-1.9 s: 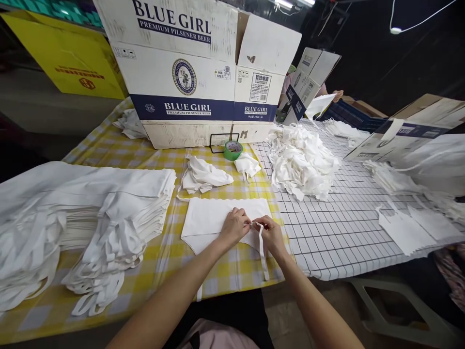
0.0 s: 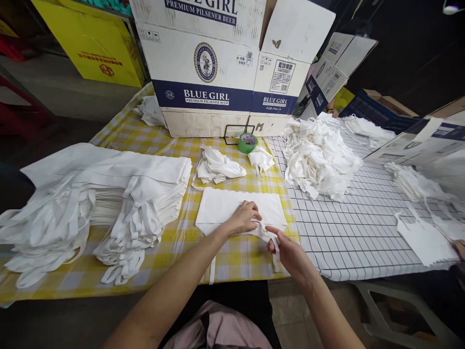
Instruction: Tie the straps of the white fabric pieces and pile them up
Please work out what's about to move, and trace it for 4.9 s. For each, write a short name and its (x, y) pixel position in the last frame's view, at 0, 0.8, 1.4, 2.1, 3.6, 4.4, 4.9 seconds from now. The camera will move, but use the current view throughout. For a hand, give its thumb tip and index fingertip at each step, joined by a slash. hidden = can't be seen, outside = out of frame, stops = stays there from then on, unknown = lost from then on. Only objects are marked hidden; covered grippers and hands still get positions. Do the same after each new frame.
white fabric piece with straps: (238, 213) (244, 216) (240, 221) (231, 234) (240, 220) stops
left hand: (257, 225)/(263, 221) (222, 231)/(229, 217) (218, 238)/(227, 223) (239, 328)/(266, 306) (224, 226)/(229, 220) (231, 217)/(226, 220) (231, 217)/(224, 220)
right hand: (281, 232)/(268, 228) (222, 306)/(221, 284) outside (252, 318)/(246, 317) (239, 233)/(238, 237) (228, 216)/(225, 217) (232, 217)/(225, 217)

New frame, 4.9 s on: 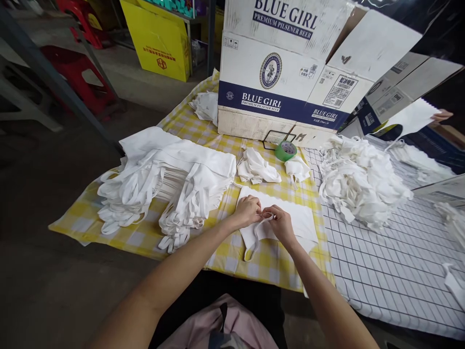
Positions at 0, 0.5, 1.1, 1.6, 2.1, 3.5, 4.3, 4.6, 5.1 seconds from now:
white fabric piece with straps: (276, 221) (277, 221) (285, 220) (278, 216) (275, 216) (283, 218) (271, 213) (275, 213) (275, 214)
left hand: (269, 217)/(261, 218) (264, 218)/(263, 217) (252, 222)/(260, 221) (248, 199)/(251, 194) (244, 188)/(240, 188) (249, 289)/(265, 266) (249, 188)/(241, 184) (249, 187)/(246, 184) (300, 235)/(310, 227)
right hand: (270, 217)/(262, 215) (270, 218)/(265, 215) (267, 286)/(265, 262) (287, 296)/(282, 276) (314, 214)/(313, 213) (310, 293)/(311, 270) (315, 214)/(314, 212) (319, 211)/(319, 209) (306, 294)/(303, 291)

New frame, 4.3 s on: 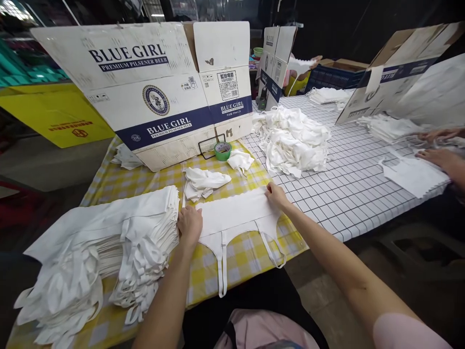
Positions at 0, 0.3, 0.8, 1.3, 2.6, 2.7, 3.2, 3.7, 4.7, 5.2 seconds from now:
left hand: (200, 209)/(193, 210) (199, 208)/(197, 207) (259, 221)/(265, 209) (251, 217)/(257, 204) (225, 230)/(228, 214) (225, 230)/(228, 214) (219, 264)/(229, 249) (222, 260)/(230, 249) (196, 225)/(193, 222) (200, 218)/(200, 216)
right hand: (268, 193)/(267, 192) (268, 189)/(267, 187) (284, 268)/(282, 266) (289, 274)/(286, 267) (228, 287)/(231, 270) (230, 285)/(232, 270) (232, 293)/(227, 287) (226, 302)/(228, 300) (265, 193)/(268, 188) (262, 196)/(264, 196)

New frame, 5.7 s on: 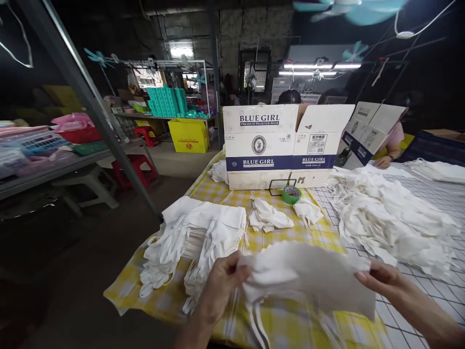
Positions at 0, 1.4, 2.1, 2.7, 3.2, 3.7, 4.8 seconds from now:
white fabric piece with straps: (305, 279) (209, 218) (206, 218) (203, 214) stops
white fabric piece with straps: (270, 215) (270, 215) (270, 215) (271, 235) (321, 265) (294, 256) (294, 273)
left hand: (250, 270)/(253, 263) (199, 207)/(198, 199) (195, 215)/(197, 205) (268, 233)/(269, 216) (294, 236)/(291, 247) (268, 210)/(267, 215) (332, 291)/(342, 288)
right hand: (355, 271)/(359, 279) (229, 212)/(228, 200) (229, 226)/(228, 212) (277, 218)/(279, 228) (341, 222)/(343, 233) (329, 252)/(333, 251) (356, 311)/(353, 303)

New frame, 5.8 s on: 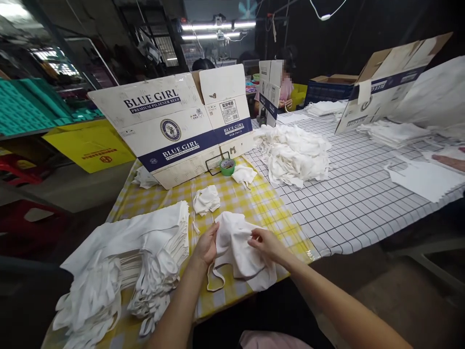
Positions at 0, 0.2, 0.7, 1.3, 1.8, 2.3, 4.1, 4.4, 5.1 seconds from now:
white fabric piece with straps: (240, 248) (235, 254) (235, 271) (236, 265) (248, 261) (207, 319) outside (253, 279) (239, 231)
left hand: (221, 224)/(225, 220) (216, 233)/(216, 231) (244, 245)/(251, 234) (221, 239)/(221, 244) (171, 290)/(181, 285) (191, 300)/(194, 304) unknown
right hand: (250, 241)/(251, 241) (253, 249)/(253, 248) (243, 245)/(248, 249) (262, 262)/(273, 259) (309, 231)/(315, 235) (250, 239)/(238, 221) unknown

